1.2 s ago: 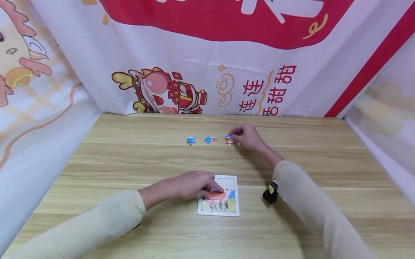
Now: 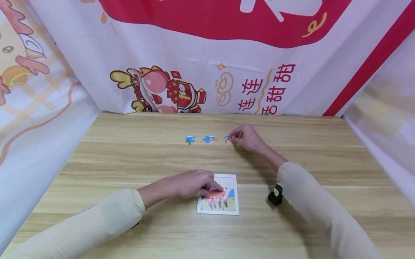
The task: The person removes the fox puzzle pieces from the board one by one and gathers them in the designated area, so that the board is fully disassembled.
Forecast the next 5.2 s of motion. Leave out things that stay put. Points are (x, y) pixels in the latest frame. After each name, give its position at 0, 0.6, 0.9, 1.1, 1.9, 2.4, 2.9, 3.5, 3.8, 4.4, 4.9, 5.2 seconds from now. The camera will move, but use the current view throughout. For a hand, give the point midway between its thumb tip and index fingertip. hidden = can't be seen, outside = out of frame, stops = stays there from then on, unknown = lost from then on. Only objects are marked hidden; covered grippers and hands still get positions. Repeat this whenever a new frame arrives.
orange puzzle piece with dark green edge: hidden (207, 193) (207, 193) (207, 193) (207, 193) (208, 193) (207, 192) (208, 192) (208, 192) (207, 192) (208, 191) (207, 183)
left hand: (214, 193) (209, 191) (205, 192) (204, 193) (203, 192) (204, 192) (204, 192) (201, 190) (201, 190) (201, 191) (200, 188) (200, 180)
right hand: (228, 138) (229, 156) (228, 172) (225, 185) (219, 204) stops

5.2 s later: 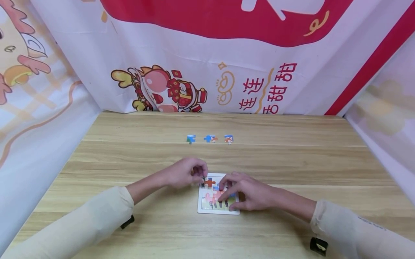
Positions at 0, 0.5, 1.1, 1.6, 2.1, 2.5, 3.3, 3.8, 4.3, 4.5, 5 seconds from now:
orange puzzle piece with dark green edge: (207, 183) (198, 165) (191, 152) stops
left hand: (201, 180) (193, 163) (187, 151) (187, 151) (186, 151) (187, 151) (201, 164) (211, 183) (214, 190) stops

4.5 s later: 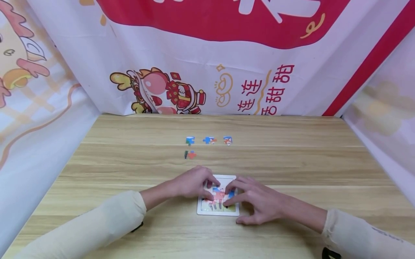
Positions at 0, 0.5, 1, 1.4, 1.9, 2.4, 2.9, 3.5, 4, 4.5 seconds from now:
orange and blue fox-body puzzle piece: (218, 194) (218, 193) (218, 193) (218, 192) (218, 192) (216, 182) (211, 163) (210, 155) stops
left hand: (214, 192) (215, 193) (214, 193) (214, 193) (213, 188) (213, 175) (208, 157) (208, 150) stops

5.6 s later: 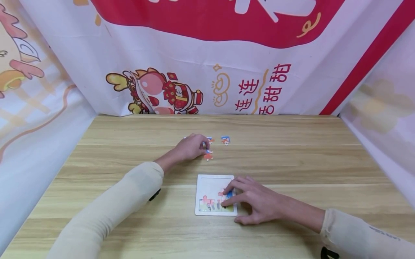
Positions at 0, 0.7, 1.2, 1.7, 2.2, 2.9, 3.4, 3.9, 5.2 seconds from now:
blue, white and orange puzzle piece: (227, 194) (227, 194) (227, 194) (227, 194) (227, 194) (227, 193) (226, 193) (227, 192) (229, 168)
left hand: (206, 151) (206, 158) (208, 188) (211, 204) (212, 207) stops
right hand: (225, 212) (224, 212) (227, 199) (224, 192) (222, 192) (222, 193) (222, 192) (222, 191) (227, 163)

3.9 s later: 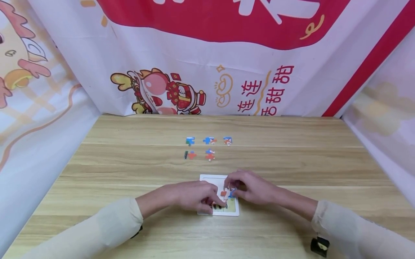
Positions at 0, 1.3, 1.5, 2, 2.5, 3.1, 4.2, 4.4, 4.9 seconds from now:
blue, white and orange puzzle piece: (229, 192) (231, 168) (231, 161) (229, 152) stops
left hand: (216, 209) (215, 209) (215, 209) (216, 210) (216, 211) (215, 209) (206, 202) stops
right hand: (224, 191) (229, 163) (228, 156) (227, 150) (225, 150) (225, 152) (223, 201) (222, 210) (221, 210)

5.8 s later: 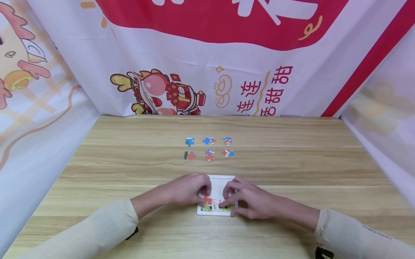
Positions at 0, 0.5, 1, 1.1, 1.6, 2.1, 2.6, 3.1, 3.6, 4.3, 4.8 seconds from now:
yellow-green and orange corner puzzle piece: (206, 204) (206, 199) (199, 181) (196, 178) (187, 169) stops
left hand: (204, 200) (204, 194) (198, 177) (195, 174) (187, 165) (185, 164) (185, 165) (191, 167) (202, 186) (206, 201) (208, 205)

